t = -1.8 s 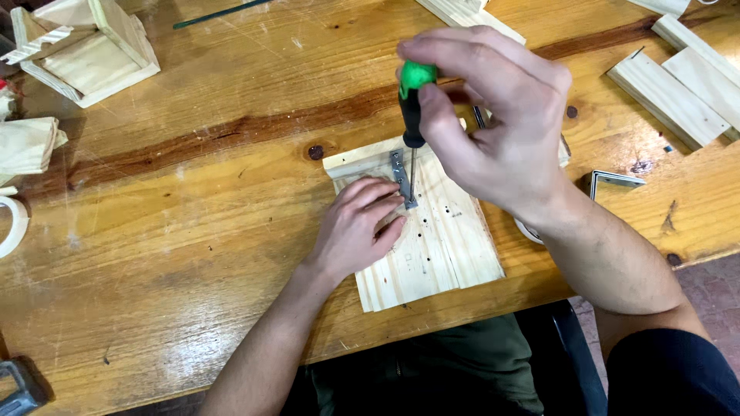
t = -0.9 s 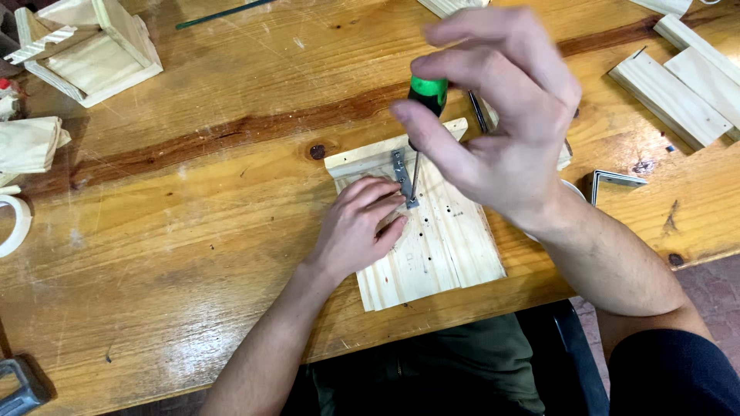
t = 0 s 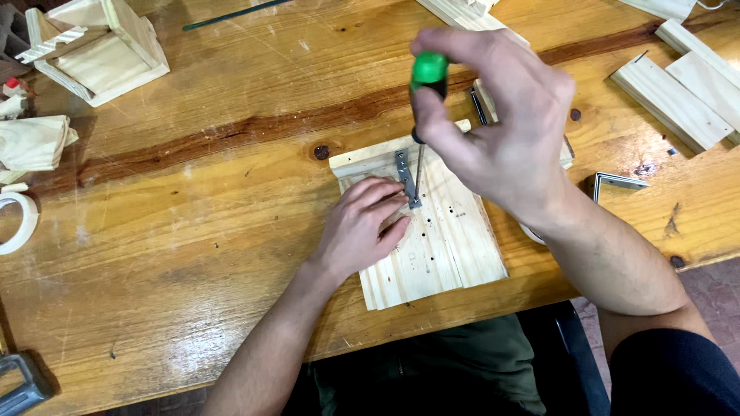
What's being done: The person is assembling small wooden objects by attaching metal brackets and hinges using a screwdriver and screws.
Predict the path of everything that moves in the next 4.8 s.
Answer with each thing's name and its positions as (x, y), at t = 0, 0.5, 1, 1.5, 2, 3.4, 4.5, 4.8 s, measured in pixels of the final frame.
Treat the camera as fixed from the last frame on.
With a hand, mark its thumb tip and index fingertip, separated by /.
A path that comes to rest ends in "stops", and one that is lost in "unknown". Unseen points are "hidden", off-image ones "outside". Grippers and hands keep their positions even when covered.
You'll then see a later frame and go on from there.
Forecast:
green and black screwdriver: (425, 110) (419, 101) (419, 107) (454, 119) (543, 220) (516, 221) (594, 153) (440, 94)
small metal screw: (416, 201) (416, 201) (416, 201) (414, 200) (431, 205) hidden hidden hidden
left hand: (407, 218)/(407, 200) (408, 217)/(408, 199) (410, 216)/(408, 195) (421, 208)/(413, 188) (428, 209)/(430, 201) (479, 247)/(479, 243) (406, 210)/(401, 193) (404, 214)/(399, 195)
right hand: (428, 79)/(424, 41) (411, 93)/(440, 16) (382, 127)/(414, 14) (447, 105)/(448, 57) (556, 246)/(584, 250) (554, 218)/(563, 213) (607, 148)/(652, 110) (438, 59)/(467, 27)

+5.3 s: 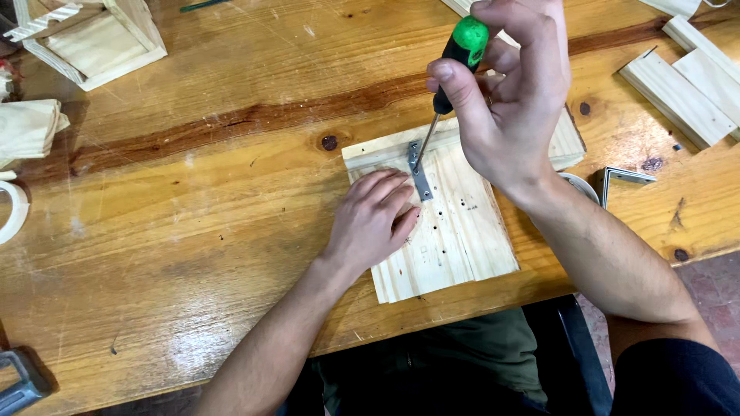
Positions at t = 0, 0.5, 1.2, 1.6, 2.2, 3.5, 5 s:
green and black screwdriver: (451, 83) (430, 82) (441, 91) (432, 101) (436, 99) (441, 101) (442, 83)
right hand: (440, 52)/(475, 19) (439, 59)/(459, 11) (415, 72)/(444, 27) (407, 74)/(424, 40) (450, 56)/(427, 27) (457, 59)/(448, 42) (445, 57)/(449, 13)

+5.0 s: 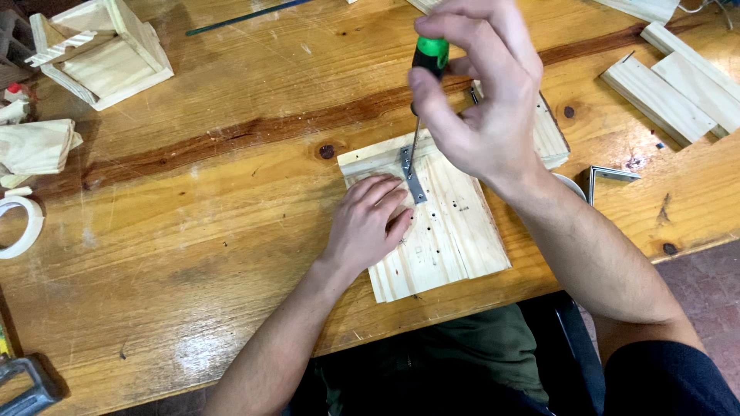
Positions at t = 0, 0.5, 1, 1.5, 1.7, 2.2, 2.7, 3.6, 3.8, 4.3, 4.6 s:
green and black screwdriver: (423, 90) (419, 83) (517, 110) (548, 204) (524, 205) (501, 195) stops
square wooden board with holes: (431, 229) (431, 229) (431, 229) (431, 229) (431, 229) (431, 229) (431, 229) (431, 229) (431, 229) (423, 219) (420, 192)
wooden plank with metal L-bracket: (402, 153) (402, 153) (402, 153) (402, 153) (402, 153) (402, 153) (402, 153) (407, 147) (407, 147) (405, 143) (387, 163)
small metal screw: (410, 174) (410, 174) (410, 177) (428, 183) (457, 202) (524, 233) (534, 239) hidden hidden hidden hidden
left hand: (411, 209)/(406, 193) (410, 209)/(406, 192) (412, 185)/(406, 170) (431, 185)/(432, 176) (453, 205)/(460, 198) (518, 237)/(529, 229) (528, 246)/(545, 230) (405, 166)/(397, 137) (404, 164)/(394, 148) (397, 167)/(385, 152) (379, 188)/(366, 179)
right hand: (421, 67)/(421, 29) (406, 61)/(412, 23) (545, 100)/(549, 67) (560, 236)/(586, 229) (528, 239)/(551, 232) (522, 246)/(527, 233) (531, 237)/(531, 232) (482, 242)/(481, 234) (459, 265)/(459, 241) (443, 280)/(442, 244) (429, 249)/(425, 217)

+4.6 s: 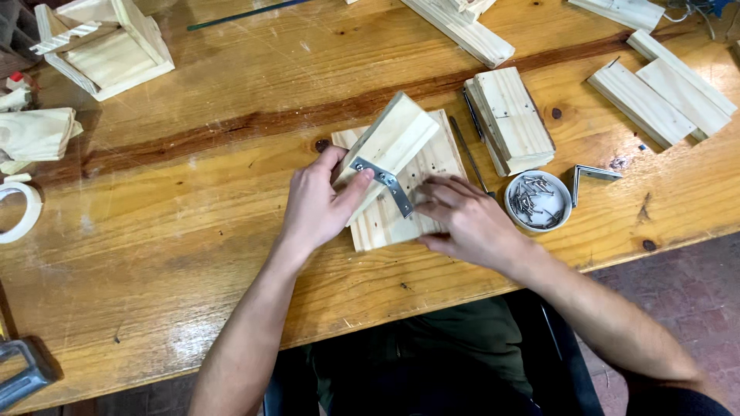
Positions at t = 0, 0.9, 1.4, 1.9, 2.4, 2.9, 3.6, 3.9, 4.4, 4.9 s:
green and black screwdriver: (479, 178) (486, 187) (490, 192) (474, 219) (463, 218) (465, 216) (454, 223) stops
square wooden board with holes: (410, 185) (384, 106) stops
wooden plank with metal L-bracket: (379, 156) (351, 150) (346, 164) (338, 141) (337, 143) (344, 147) (341, 144) (338, 145) (335, 140) (331, 138)
left hand: (371, 179)/(359, 171) (346, 173)/(333, 168) (359, 172)/(350, 150) (344, 171)/(336, 162) (341, 171)/(332, 147) (342, 174)/(335, 147) (341, 171)/(330, 146) stops
right hand: (419, 241)/(415, 210) (440, 174)/(446, 155) (489, 209)/(500, 189) (468, 227)/(464, 210) (460, 231)/(453, 210) (467, 223)/(467, 225) (464, 221)/(441, 228) (452, 223)/(445, 207) (453, 229)/(443, 208) (457, 225)/(460, 210)

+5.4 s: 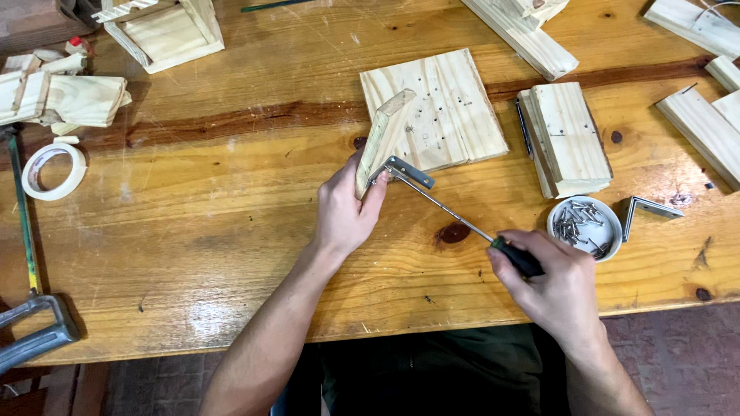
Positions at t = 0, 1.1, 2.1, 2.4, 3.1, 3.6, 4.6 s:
green and black screwdriver: (499, 243) (497, 239) (490, 243) (488, 243) (529, 237) (531, 200) (538, 207)
wooden plank with metal L-bracket: (383, 142) (370, 136) (363, 134) (364, 135) (358, 156) (404, 189) (424, 208)
left hand: (380, 175)/(372, 151) (372, 172)/(364, 151) (370, 167)/(361, 153) (369, 167)/(360, 152) (370, 164)/(367, 155) (417, 195)/(416, 189) (428, 211)/(422, 184)
right hand: (491, 248)/(498, 237) (496, 247)/(499, 234) (485, 249)/(494, 235) (490, 251)/(491, 239) (526, 245)/(540, 232) (530, 213)/(543, 207) (557, 217)/(565, 219)

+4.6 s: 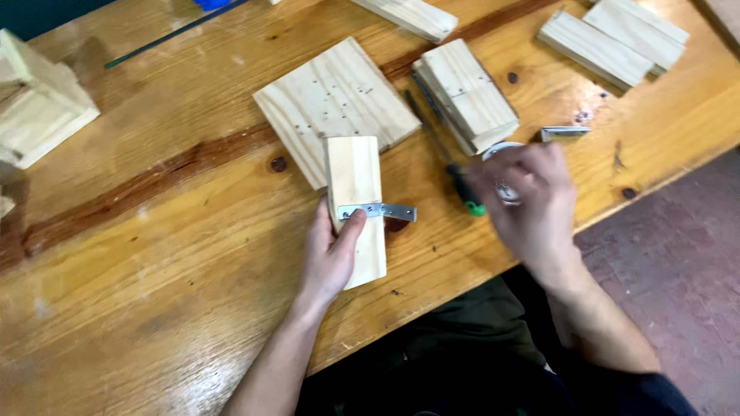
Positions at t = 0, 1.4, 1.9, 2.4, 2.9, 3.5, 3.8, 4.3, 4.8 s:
green and black screwdriver: (454, 171) (446, 246) (432, 248) (424, 219) (420, 221) (422, 220) (419, 220) (414, 226) (417, 229)
wooden plank with metal L-bracket: (355, 208) (298, 171) (290, 162) (275, 163) stops
left hand: (359, 210)/(347, 185) (308, 200)/(295, 182) (299, 199)/(275, 172) (285, 196)/(258, 171) stops
right hand: (474, 175)/(481, 174) (452, 262)/(438, 238) (443, 256)/(421, 239) (420, 237)/(424, 192) (423, 230)/(414, 197) (433, 224)/(424, 216) (420, 229)/(411, 204) (430, 230)/(415, 232) (433, 221)/(441, 255)

